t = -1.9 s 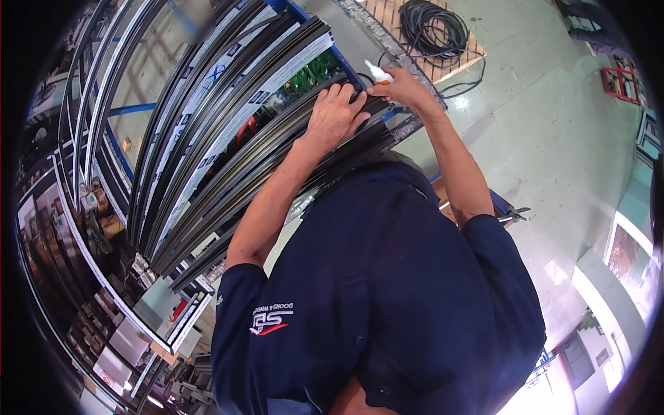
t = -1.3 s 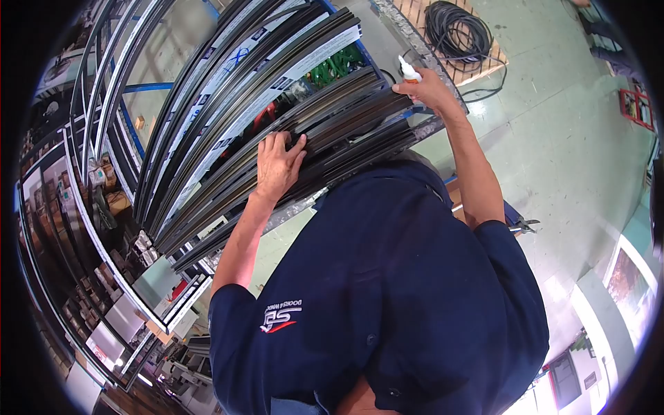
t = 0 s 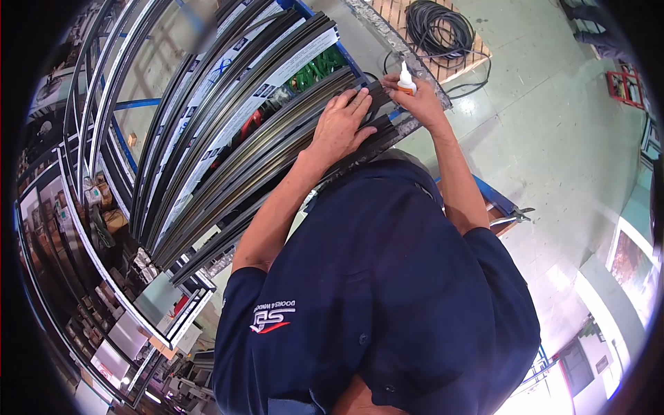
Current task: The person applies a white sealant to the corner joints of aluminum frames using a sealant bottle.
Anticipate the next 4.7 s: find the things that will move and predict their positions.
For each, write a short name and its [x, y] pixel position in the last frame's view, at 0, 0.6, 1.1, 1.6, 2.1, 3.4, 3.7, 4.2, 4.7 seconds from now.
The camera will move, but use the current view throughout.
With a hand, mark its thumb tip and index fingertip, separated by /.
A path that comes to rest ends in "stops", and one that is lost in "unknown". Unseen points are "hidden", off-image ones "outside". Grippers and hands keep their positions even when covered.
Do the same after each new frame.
white sealant bottle with orange label: [407, 82] [402, 84] [399, 85] [392, 86] [391, 85] [450, 106] [454, 124] [452, 128] [452, 167]
left hand: [373, 130]/[370, 97] [377, 133]/[375, 92] [380, 135]/[383, 93] [378, 137]/[385, 94] [379, 137]/[380, 100] [379, 135]/[379, 100] [378, 135]/[377, 103] [377, 135]/[376, 104] [377, 136]/[371, 105]
right hand: [392, 93]/[386, 80] [391, 94]/[387, 83] [392, 97]/[386, 84] [389, 99]/[390, 89] [391, 103]/[387, 86] [433, 108]/[434, 101] [438, 123]/[439, 115] [437, 127]/[438, 119] [438, 164]/[439, 158]

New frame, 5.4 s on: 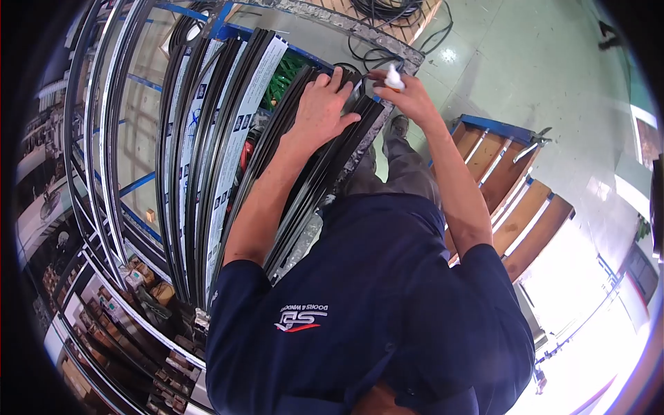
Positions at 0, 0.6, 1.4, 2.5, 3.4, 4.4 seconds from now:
white sealant bottle with orange label: [394, 81] [380, 77] [376, 71] [384, 77] [380, 84] [370, 66]
right hand: [377, 90]/[373, 76] [365, 86]/[359, 75] [356, 82]/[358, 76] [370, 81]/[362, 69] [369, 87]/[365, 74] [356, 78]/[360, 74]

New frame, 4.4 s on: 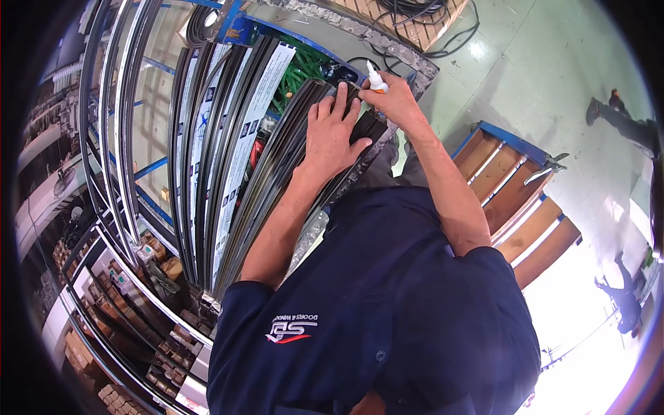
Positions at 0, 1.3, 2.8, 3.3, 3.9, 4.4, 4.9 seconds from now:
left hand: [365, 142]/[356, 101] [364, 141]/[354, 102] [343, 131]/[339, 98] [332, 149]/[327, 118] [344, 180]/[334, 144] [359, 165]/[341, 130] [322, 208]/[304, 179]

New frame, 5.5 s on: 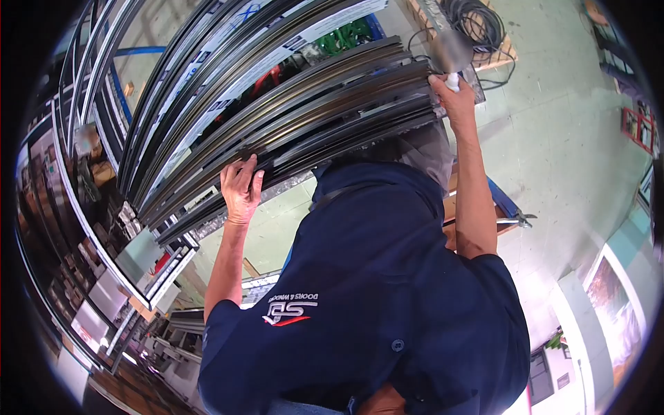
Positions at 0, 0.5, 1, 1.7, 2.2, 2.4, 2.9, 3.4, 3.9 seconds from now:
white sealant bottle with orange label: [452, 82] [453, 81] [467, 93] [474, 137] [473, 138] [475, 139] [476, 138] [478, 127] [484, 123]
left hand: [263, 171]/[255, 158] [419, 138]/[424, 96] [424, 138]/[424, 93] [424, 136]/[424, 93] [421, 134]/[424, 93] [421, 135]/[423, 93] [418, 134]/[423, 93] [415, 93]/[417, 63] [386, 55]/[396, 37]
right hand: [431, 77]/[435, 81] [431, 77]/[436, 80] [454, 83]/[447, 84] [469, 125]/[461, 124] [469, 127]/[461, 126] [470, 128]/[462, 127] [469, 127]/[462, 126] [478, 115]/[469, 109] [475, 116]/[475, 108]

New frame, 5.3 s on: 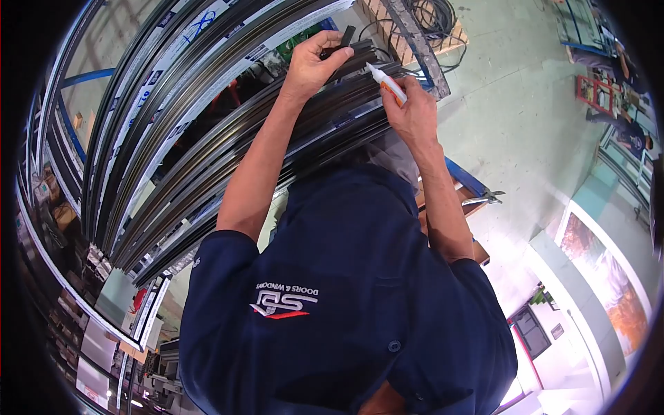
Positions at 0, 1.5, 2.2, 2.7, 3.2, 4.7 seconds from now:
white sealant bottle with orange label: [389, 86] [384, 82] [383, 82] [388, 77] [381, 83] [390, 70]
left hand: [350, 52]/[348, 40] [348, 52]/[344, 36] [349, 51]/[345, 36] [347, 52]/[344, 36] [348, 51]/[345, 35] [341, 53]/[339, 52]
right hand: [383, 90]/[395, 85] [377, 86]/[389, 81] [377, 86]/[388, 82] [381, 81]/[393, 77] [374, 87]/[386, 82] [378, 73]/[391, 68]

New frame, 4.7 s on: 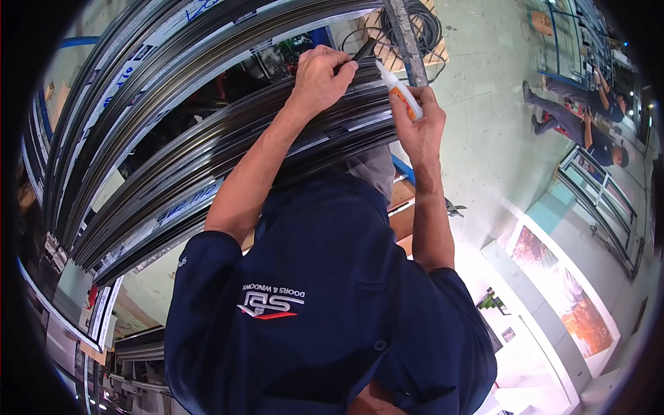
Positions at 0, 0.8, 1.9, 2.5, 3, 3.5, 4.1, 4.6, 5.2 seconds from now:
white sealant bottle with orange label: [402, 94] [391, 82] [398, 76] [387, 87] [390, 79] [398, 74] [429, 73] [442, 78] [401, 65]
black rubber gasket strip: [361, 53] [359, 59] [362, 59] [362, 53] [360, 54] [362, 54] [366, 61] [372, 66] [369, 66]
left hand: [353, 66]/[349, 63] [357, 67]/[350, 63] [358, 69]/[351, 64] [349, 58]/[341, 73] [347, 57]/[339, 73] [347, 57]/[341, 74] [355, 69]/[351, 68] [362, 89]/[371, 80] [361, 92]/[367, 86]
right hand: [390, 95]/[402, 92] [383, 85]/[395, 81] [389, 79]/[403, 77] [377, 91]/[393, 87] [381, 82]/[394, 79] [389, 75]/[401, 72] [419, 79]/[424, 70] [419, 76]/[422, 81] [385, 78]/[389, 75]

